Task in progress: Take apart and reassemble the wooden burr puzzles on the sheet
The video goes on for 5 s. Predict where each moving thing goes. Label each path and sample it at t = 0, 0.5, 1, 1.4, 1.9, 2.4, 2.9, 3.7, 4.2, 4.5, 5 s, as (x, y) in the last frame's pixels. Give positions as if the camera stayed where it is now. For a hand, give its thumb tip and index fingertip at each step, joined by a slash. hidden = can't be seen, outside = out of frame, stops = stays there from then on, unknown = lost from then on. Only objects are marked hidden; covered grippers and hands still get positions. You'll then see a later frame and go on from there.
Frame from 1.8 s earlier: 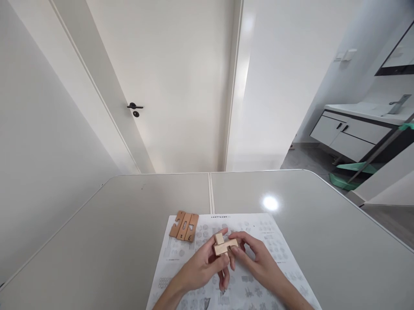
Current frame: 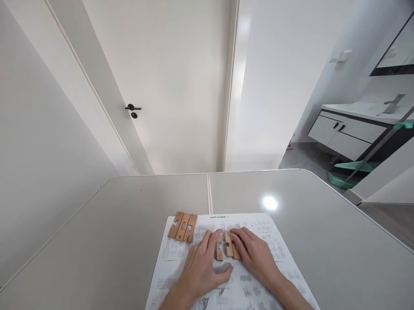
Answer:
light notched wooden block: (219, 247) (214, 252) (200, 239) (192, 231) stops
light notched wooden block: (228, 244) (220, 250) (204, 239) (197, 229) stops
light notched wooden block: (235, 249) (225, 247) (210, 236) (203, 231) stops
left hand: (227, 269)/(222, 231) (226, 261)/(226, 235) (210, 249)/(220, 236) (175, 213)/(176, 212) (160, 217)/(152, 227) stops
right hand: (236, 236)/(229, 236) (233, 241)/(223, 235) (232, 243)/(226, 236) (233, 244)/(228, 240) (232, 243)/(229, 247) (235, 245)/(247, 257) (235, 243)/(249, 254) (240, 234)/(253, 245) stops

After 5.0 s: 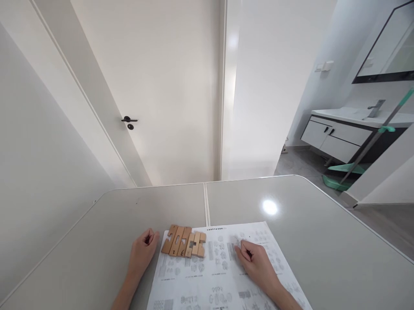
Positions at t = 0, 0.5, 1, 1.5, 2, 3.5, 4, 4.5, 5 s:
dark wooden slat with side notch: (169, 239) (169, 239) (169, 239) (173, 230) (175, 229) hidden (201, 282) (199, 283) (193, 269)
dark wooden slat with closed slot: (177, 241) (177, 241) (177, 241) (179, 236) (179, 234) hidden (205, 296) stops
dark wooden slat with side notch: (184, 242) (184, 242) (184, 242) (186, 235) (186, 236) outside outside outside hidden
left hand: (157, 233)/(147, 243) (158, 233)/(148, 242) (164, 232)/(158, 239) (183, 238)/(173, 238) (184, 244)/(175, 238) unknown
right hand: (238, 247)/(252, 260) (237, 246)/(251, 259) (237, 248)/(251, 260) (237, 248)/(251, 260) (237, 249)/(250, 261) (224, 294)/(230, 290) outside/(214, 304) outside unknown

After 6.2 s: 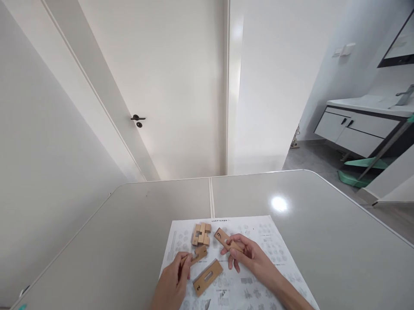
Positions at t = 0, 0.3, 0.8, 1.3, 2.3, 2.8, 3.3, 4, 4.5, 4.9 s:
dark wooden slat with side notch: (197, 256) (194, 258) (192, 252) (192, 252) (192, 252) (192, 252) (192, 252) (192, 256) (199, 260) (220, 272)
dark wooden slat with closed slot: (208, 277) (208, 277) (211, 275) (209, 237) (213, 234) (224, 242) (226, 240) (225, 241) (222, 247) (214, 264)
dark wooden slat with side notch: (226, 240) (225, 241) (224, 240) (223, 242) (222, 243) (214, 241) (219, 234) (220, 235) (215, 246) (221, 261)
left hand: (189, 257)/(191, 267) (188, 264)/(188, 271) (210, 282)/(205, 282) (211, 245)/(211, 239) (212, 245)/(213, 225) (224, 256)/(225, 233) (222, 253)/(226, 236) (190, 266)/(183, 266) (190, 257)/(190, 269) (216, 236)/(212, 252)
right hand: (231, 248)/(227, 246) (231, 247)/(227, 247) (231, 248)/(228, 248) (232, 243)/(229, 251) (228, 244)/(229, 259) (223, 250)/(226, 265) (227, 244)/(225, 256) (229, 244)/(229, 259) (227, 254)/(227, 267) (224, 269)/(219, 272)

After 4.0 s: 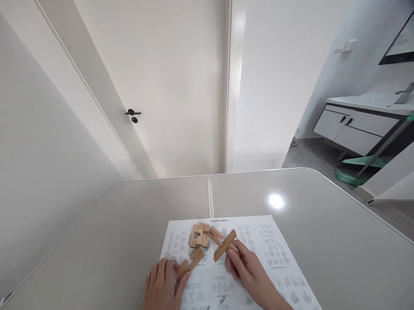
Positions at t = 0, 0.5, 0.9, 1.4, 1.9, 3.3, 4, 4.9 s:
dark wooden slat with side notch: (190, 263) (197, 274) (223, 293) (219, 285) (216, 280) (257, 245) (275, 230) (275, 230)
dark wooden slat with closed slot: (225, 245) (222, 252) (213, 271) (214, 275) (218, 268) (256, 243) (275, 230) (275, 230)
dark wooden slat with side notch: (219, 239) (214, 250) (221, 268) (222, 271) (220, 269) (256, 243) (275, 230) (275, 230)
light notched wooden block: (193, 236) (193, 236) (193, 236) (193, 236) (193, 236) (193, 236) (194, 242) (208, 244)
light notched wooden block: (200, 234) (200, 234) (200, 234) (200, 234) (200, 234) (200, 234) (198, 239) (212, 243)
light notched wooden block: (206, 236) (206, 236) (206, 236) (206, 236) (206, 236) (206, 236) (202, 240) (216, 252)
left hand: (187, 272)/(180, 271) (187, 265)/(187, 278) (216, 242)/(211, 259) (219, 247)/(212, 264) (216, 247)/(210, 263) (199, 250)/(198, 233) (206, 251)/(203, 230) (226, 260)/(219, 236)
right hand: (229, 249)/(229, 264) (227, 260)/(227, 273) (225, 276)/(218, 280) (222, 276)/(217, 280) (226, 273)/(222, 278) (269, 241)/(272, 250) (292, 234)/(292, 230) (262, 307)/(251, 294)

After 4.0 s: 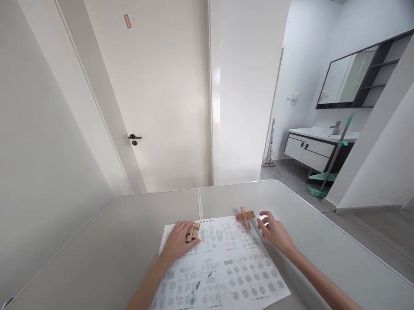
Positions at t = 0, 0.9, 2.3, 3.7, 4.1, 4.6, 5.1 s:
light notched wooden block: (190, 233) (200, 233) (211, 279) (217, 271) (216, 268) (217, 270) (218, 265)
light notched wooden block: (193, 232) (203, 233) (228, 279) (219, 261) (219, 260) (222, 260) (226, 253)
light notched wooden block: (196, 231) (205, 235) (222, 299) stops
left hand: (199, 239)/(196, 225) (214, 243)/(208, 229) (222, 302)/(210, 259) (222, 280)/(228, 272) (223, 281)/(226, 271) (224, 280)/(227, 269) (223, 269)/(227, 269)
right hand: (258, 220)/(259, 219) (234, 257)/(228, 252) (232, 302)/(224, 263) (237, 275)/(225, 277) (231, 272)/(225, 270) (228, 275)/(231, 279) (233, 272)/(230, 282)

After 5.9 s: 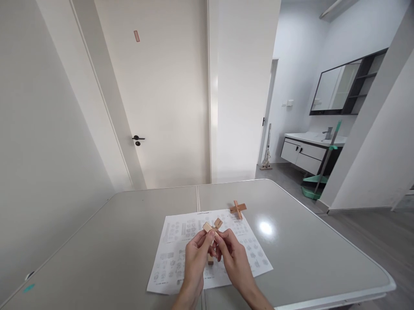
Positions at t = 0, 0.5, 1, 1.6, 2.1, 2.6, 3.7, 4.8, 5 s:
light notched wooden block: (209, 229) (201, 231) (191, 237) (198, 240) (205, 244) (215, 239) (221, 249) (227, 246) (235, 235)
light notched wooden block: (217, 224) (206, 224) (196, 232) (205, 236) (212, 250) (218, 252) (223, 254) (227, 248) (235, 235)
light notched wooden block: (211, 259) (211, 259) (209, 252) (213, 252) (222, 242) (225, 240) (222, 248) (228, 246) (235, 235)
left hand: (214, 231)/(218, 232) (202, 232)/(205, 232) (192, 236)/(196, 237) (200, 238)/(202, 240) (205, 237)/(210, 234) (213, 236)/(219, 233) (232, 267)/(227, 239) (231, 269)/(226, 230) (207, 250)/(206, 236)
right hand: (218, 236)/(218, 247) (214, 237)/(212, 234) (214, 255)/(214, 245) (214, 257)/(213, 248) (222, 239)/(219, 234) (225, 241)/(227, 243) (228, 246)/(224, 246) (237, 240)/(235, 263) (244, 232)/(248, 253)

